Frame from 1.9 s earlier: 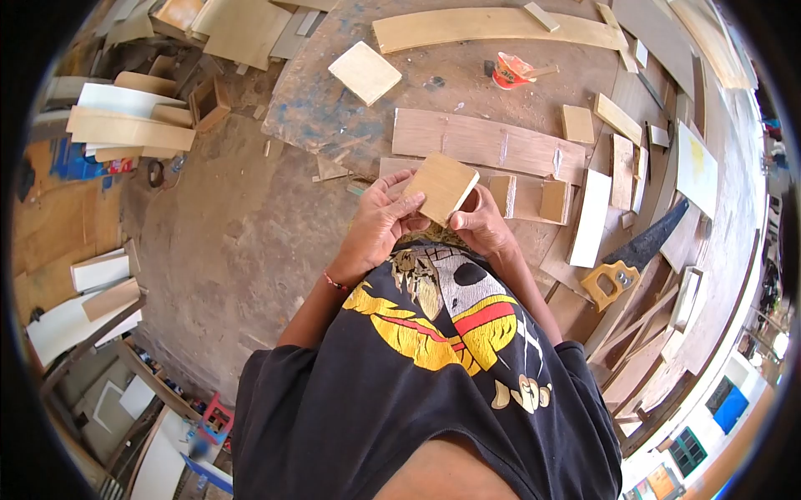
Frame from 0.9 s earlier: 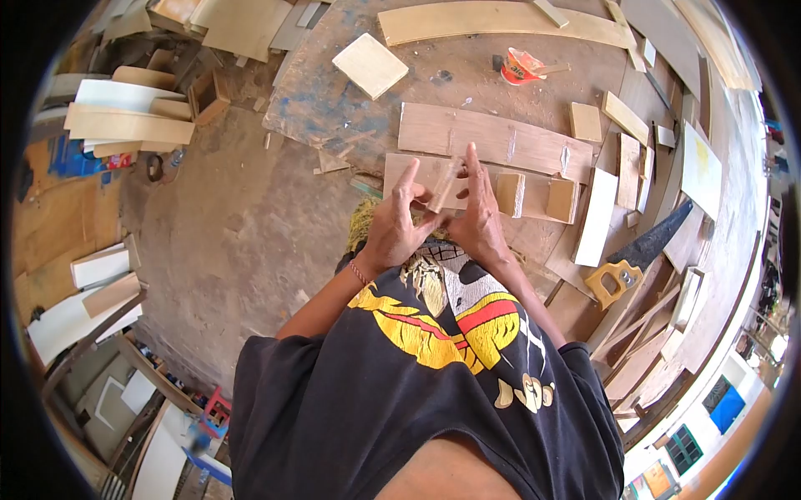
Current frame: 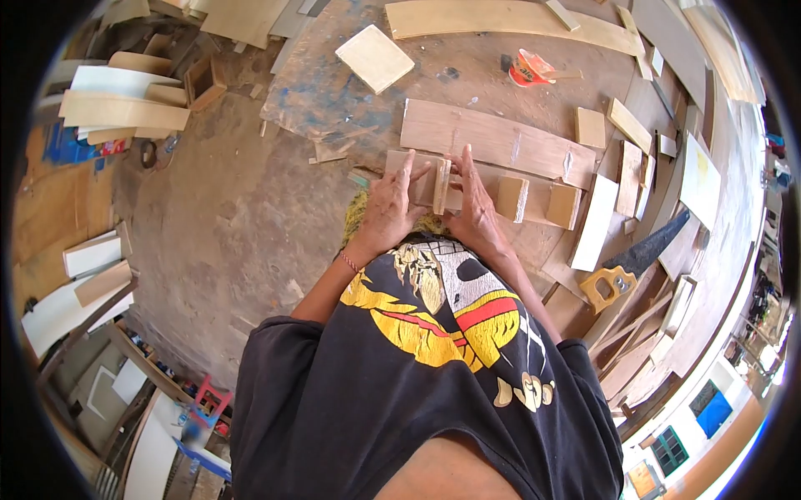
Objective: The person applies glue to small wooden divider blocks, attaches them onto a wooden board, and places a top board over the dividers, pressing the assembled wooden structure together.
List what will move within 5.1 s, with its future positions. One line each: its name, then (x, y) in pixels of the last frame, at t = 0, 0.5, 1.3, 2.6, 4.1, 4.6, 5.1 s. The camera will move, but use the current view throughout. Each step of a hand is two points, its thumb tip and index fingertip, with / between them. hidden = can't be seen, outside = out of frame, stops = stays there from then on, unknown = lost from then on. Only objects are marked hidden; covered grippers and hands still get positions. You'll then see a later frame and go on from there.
small square plywood divider block: (442, 186) (439, 185) (454, 179) (465, 174) (512, 189) (519, 187) (521, 188)
left hand: (425, 210)/(413, 150) (426, 210)/(411, 147) (443, 213)/(436, 138) (459, 200)/(438, 130) (507, 215)/(517, 169) stops
right hand: (442, 210)/(470, 145) (441, 211)/(471, 144) (447, 215)/(486, 179) (461, 202)/(462, 194) (520, 228)/(526, 220) (544, 219)/(535, 193) (541, 216)/(531, 191)

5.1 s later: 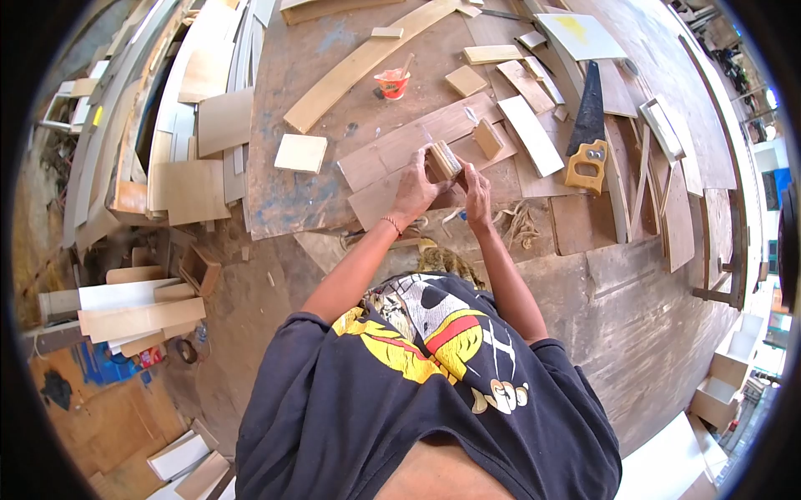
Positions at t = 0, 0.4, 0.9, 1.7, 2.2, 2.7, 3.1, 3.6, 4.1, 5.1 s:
small square plywood divider block: (442, 160) (442, 160) (416, 167) (380, 123) (384, 100) (393, 98) (394, 93) (393, 94) (376, 86) (363, 92)
flat wooden glue spreader stick: (407, 65) (407, 65) (407, 65) (407, 65) (402, 73) (400, 80) (403, 73) (396, 77) (397, 74) (388, 77)
left hand: (451, 181)/(431, 147) (451, 184)/(417, 137) (426, 178)/(399, 149) (371, 126)/(370, 115) (398, 114)/(371, 87) (401, 101)/(387, 86) (399, 92)/(386, 83) (395, 93)/(385, 85) (361, 82)/(386, 75) (340, 97)/(367, 80)
right hand: (471, 164)/(453, 157) (473, 164)/(453, 155) (480, 162)/(458, 155) (449, 68)/(451, 68) (405, 70)/(406, 71) (401, 80)/(399, 79) (408, 73)/(405, 68) (401, 82)/(402, 81) (403, 76)/(397, 76) (395, 75)/(392, 72)

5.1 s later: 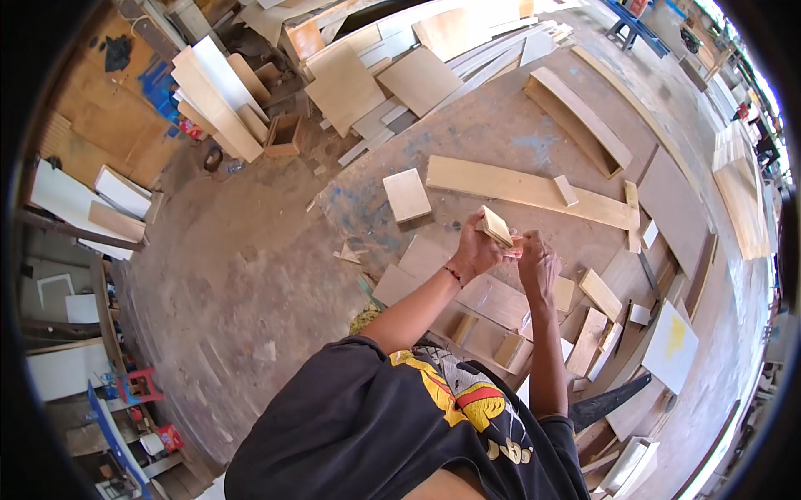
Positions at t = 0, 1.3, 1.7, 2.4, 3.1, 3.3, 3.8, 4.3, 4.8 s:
small square plywood divider block: (496, 226) (470, 221) (390, 211) (307, 228) (322, 215) (326, 217) (329, 219) (340, 216) (342, 219)
flat wooden glue spreader stick: (521, 239) (532, 233) (423, 227) (338, 229) (356, 235) (357, 230) (364, 227) (394, 210) (402, 208)
left hand: (480, 209)/(508, 222) (447, 203)/(478, 225) (355, 209)/(405, 214) (274, 235)/(320, 221) (283, 227)/(333, 211) (294, 226)/(346, 209) (297, 227)/(345, 208) (303, 226)/(352, 209) (303, 227)/(353, 208)
right hand: (527, 243)/(528, 238) (543, 258)/(540, 244) (445, 258)/(447, 237) (368, 260)/(359, 240) (387, 252)/(380, 249) (382, 240)/(378, 251) (389, 238)/(384, 253) (397, 243)/(399, 233) (404, 244)/(411, 236)

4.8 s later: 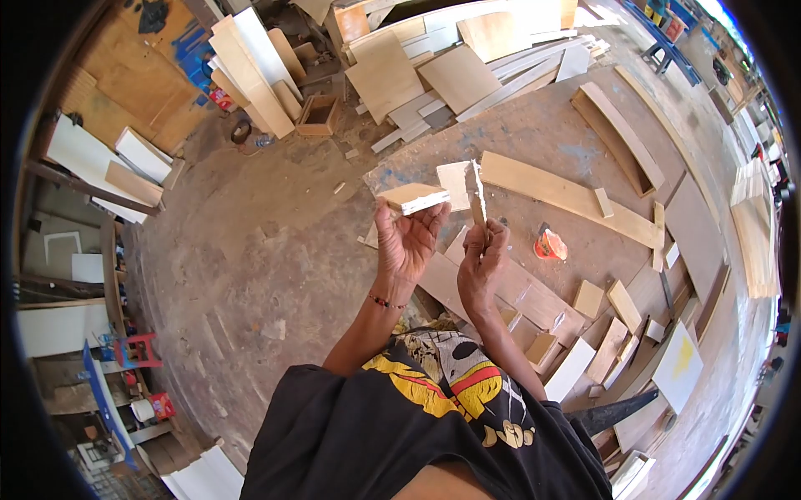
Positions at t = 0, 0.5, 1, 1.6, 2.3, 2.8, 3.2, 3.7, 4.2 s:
small square plywood divider block: (413, 197) (413, 198) (418, 197) (414, 198) (421, 197) (422, 201) (413, 194) (413, 196) (418, 217)
flat wooden glue spreader stick: (477, 195) (455, 202) (467, 193) (452, 208) (473, 195) (461, 192) (440, 206) (441, 205) (438, 195)
left hand: (372, 200)/(424, 189) (388, 205)/(407, 181) (380, 197)/(427, 187) (387, 200)/(428, 197) (383, 200)/(432, 190) (392, 198)/(417, 187) (397, 195)/(409, 191) (401, 198)/(422, 197) (424, 249)/(412, 193)
right hand: (471, 230)/(479, 224) (467, 230)/(470, 224) (463, 227)/(466, 220) (447, 241)/(453, 230) (466, 226)/(472, 218) (468, 222)/(473, 215) (449, 240)/(453, 230) (442, 238)/(450, 227) (464, 219)/(452, 205)

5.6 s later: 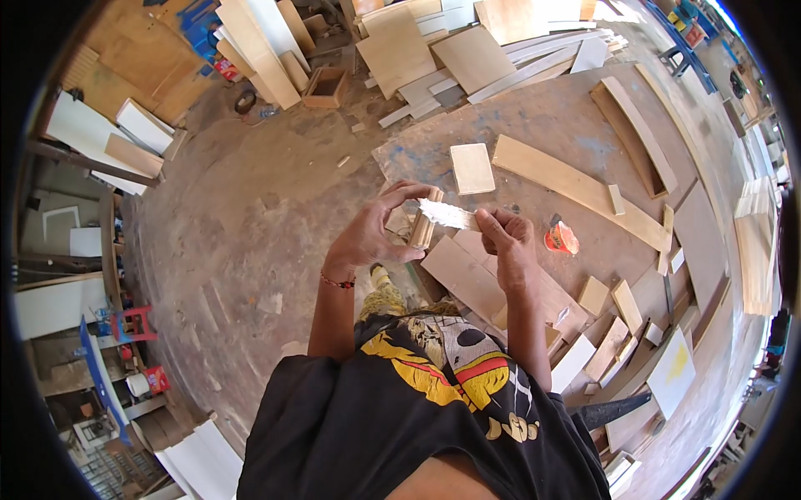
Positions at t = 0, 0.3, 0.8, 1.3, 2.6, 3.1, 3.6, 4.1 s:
small square plywood divider block: (425, 221) (419, 217) (424, 222) (427, 223) (435, 244) (438, 247) (433, 215) (439, 212)
flat wooden glue spreader stick: (451, 216) (469, 213) (469, 197) (461, 195) (473, 192) (462, 216) (438, 202) (463, 177)
left hand: (422, 260)/(432, 192) (416, 256)/(424, 187) (420, 261)/(431, 194) (423, 262)/(432, 195) (426, 279)/(433, 182) (425, 278)/(419, 164) (431, 247)/(397, 147) (434, 249)/(408, 146)
right hand: (480, 209)/(472, 227) (498, 209)/(491, 220) (498, 197)/(494, 205) (494, 195)/(482, 204) (501, 189)/(489, 195) (487, 201)/(481, 208) (470, 214)/(470, 209) (494, 201)/(481, 199)

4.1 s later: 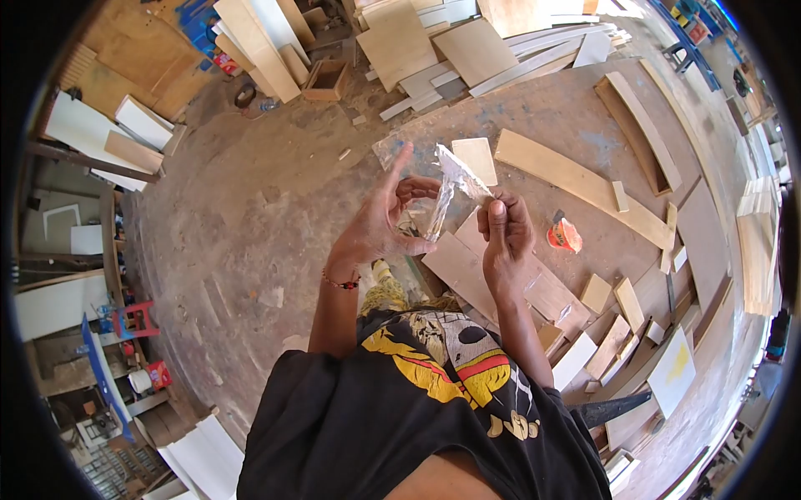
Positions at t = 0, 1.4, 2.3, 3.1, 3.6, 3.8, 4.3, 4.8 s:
small square plywood divider block: (439, 210) (432, 204) (437, 214) (428, 194) (434, 202) (417, 195) (422, 196) (438, 197)
flat wooden glue spreader stick: (464, 175) (470, 189) (449, 179) (418, 222) (442, 197) (453, 202) (423, 221) (433, 232)
left hand: (434, 248)/(407, 142) (431, 237)/(395, 140) (432, 251)/(407, 148) (428, 230)/(395, 142) (431, 238)/(403, 145) (415, 229)/(387, 141) (422, 231)/(389, 145) (437, 232)/(409, 143)
right hand: (497, 200)/(483, 198) (502, 211)/(496, 202) (488, 202)/(479, 186) (461, 237)/(447, 226) (474, 214)/(462, 205) (486, 218)/(475, 210) (468, 235)/(456, 222) (479, 239)/(469, 228)

